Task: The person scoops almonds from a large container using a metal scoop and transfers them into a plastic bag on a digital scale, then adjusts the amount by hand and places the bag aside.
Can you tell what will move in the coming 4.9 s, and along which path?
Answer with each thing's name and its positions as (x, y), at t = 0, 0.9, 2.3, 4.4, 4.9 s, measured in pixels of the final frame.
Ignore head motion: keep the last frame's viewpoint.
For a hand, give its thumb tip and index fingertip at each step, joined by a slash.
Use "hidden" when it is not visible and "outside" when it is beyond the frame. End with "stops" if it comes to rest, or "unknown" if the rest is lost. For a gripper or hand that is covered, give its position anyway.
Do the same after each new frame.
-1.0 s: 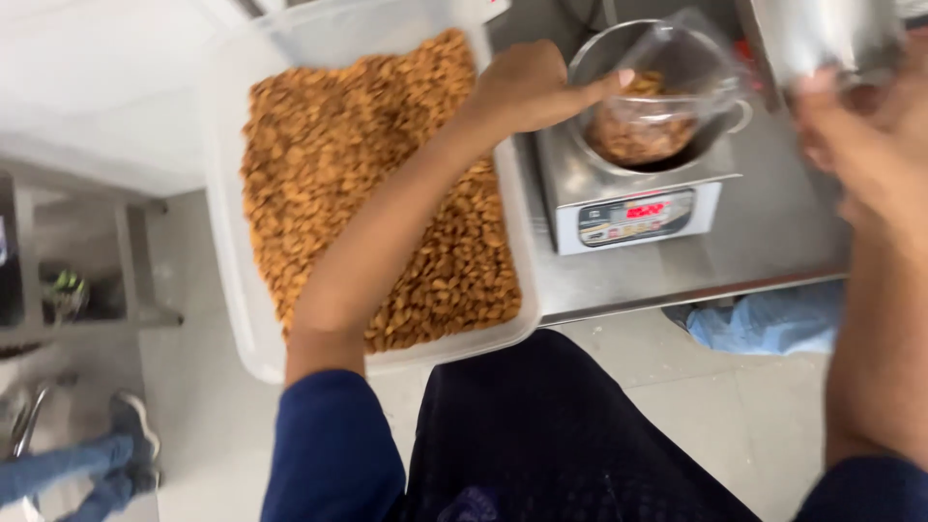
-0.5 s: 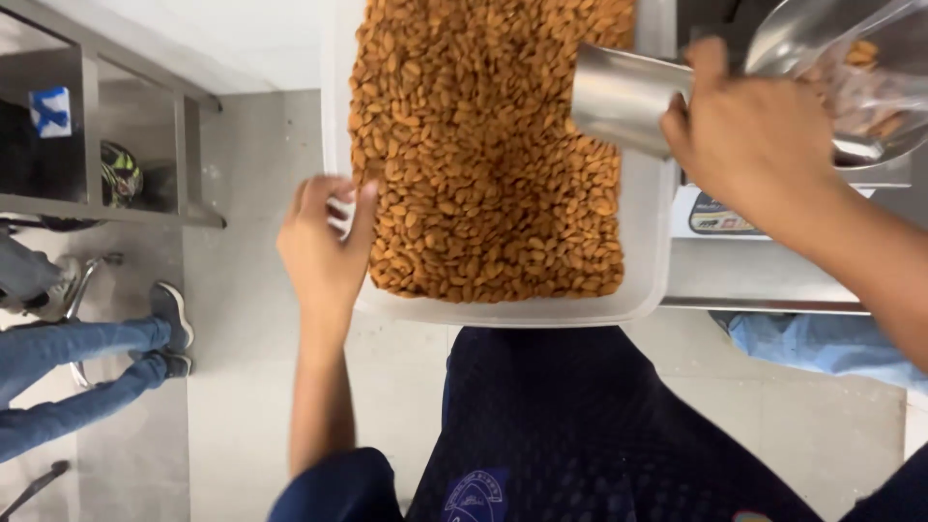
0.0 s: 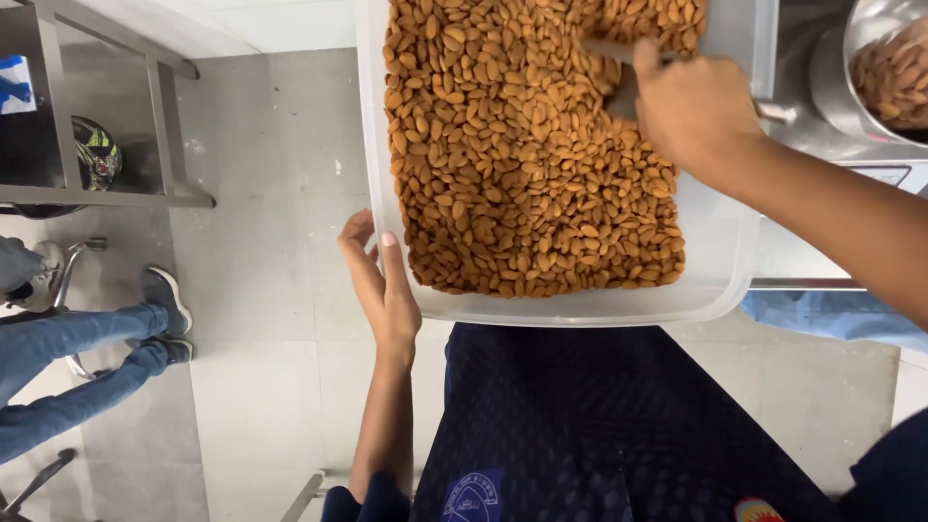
metal scoop: (626, 75) (568, 146) outside hidden outside
left hand: (385, 237)/(368, 214) (380, 232)/(364, 203) (519, 146)/(489, 95) (589, 245)/(576, 240) (593, 243)/(581, 239)
right hand: (655, 92)/(661, 45) (610, 176)/(615, 148) outside unknown

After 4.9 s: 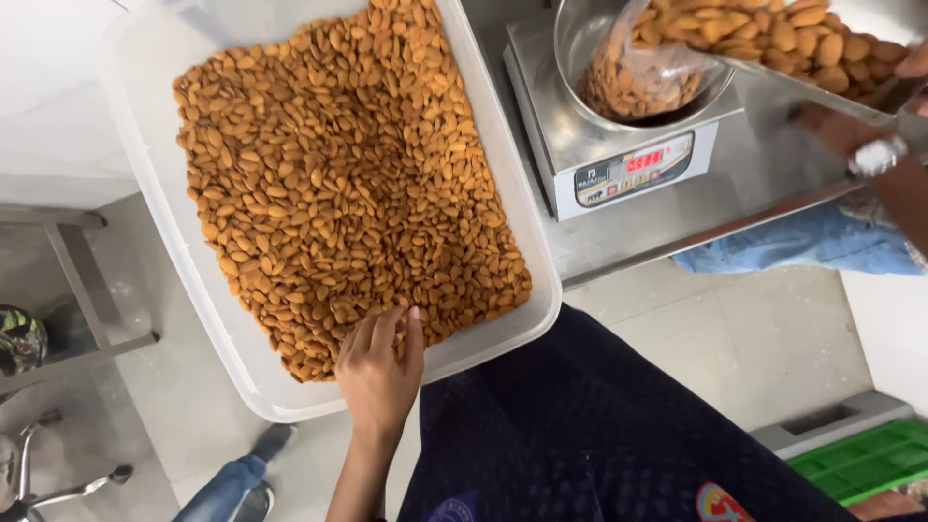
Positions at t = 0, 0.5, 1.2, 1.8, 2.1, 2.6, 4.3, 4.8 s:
metal scoop: (812, 51) (834, 11) outside (848, 14) outside (531, 5) hidden (370, 206)
clear plastic bag of almonds: (644, 70) (644, 70) (655, 54) (668, 70) (669, 78) (595, 123) hidden hidden
left hand: (412, 311)/(400, 311) (413, 311)/(402, 313) (631, 45)/(582, 63) (631, 56)/(613, 57) (638, 75)/(611, 98) (431, 316)/(408, 329) (248, 376)/(205, 373) (254, 373)/(214, 369)
right hand: (850, 133)/(846, 133) (804, 147)/(809, 162) (756, 27)/outside (763, 54)/outside (769, 59)/outside (599, 22)/(616, 33) unknown

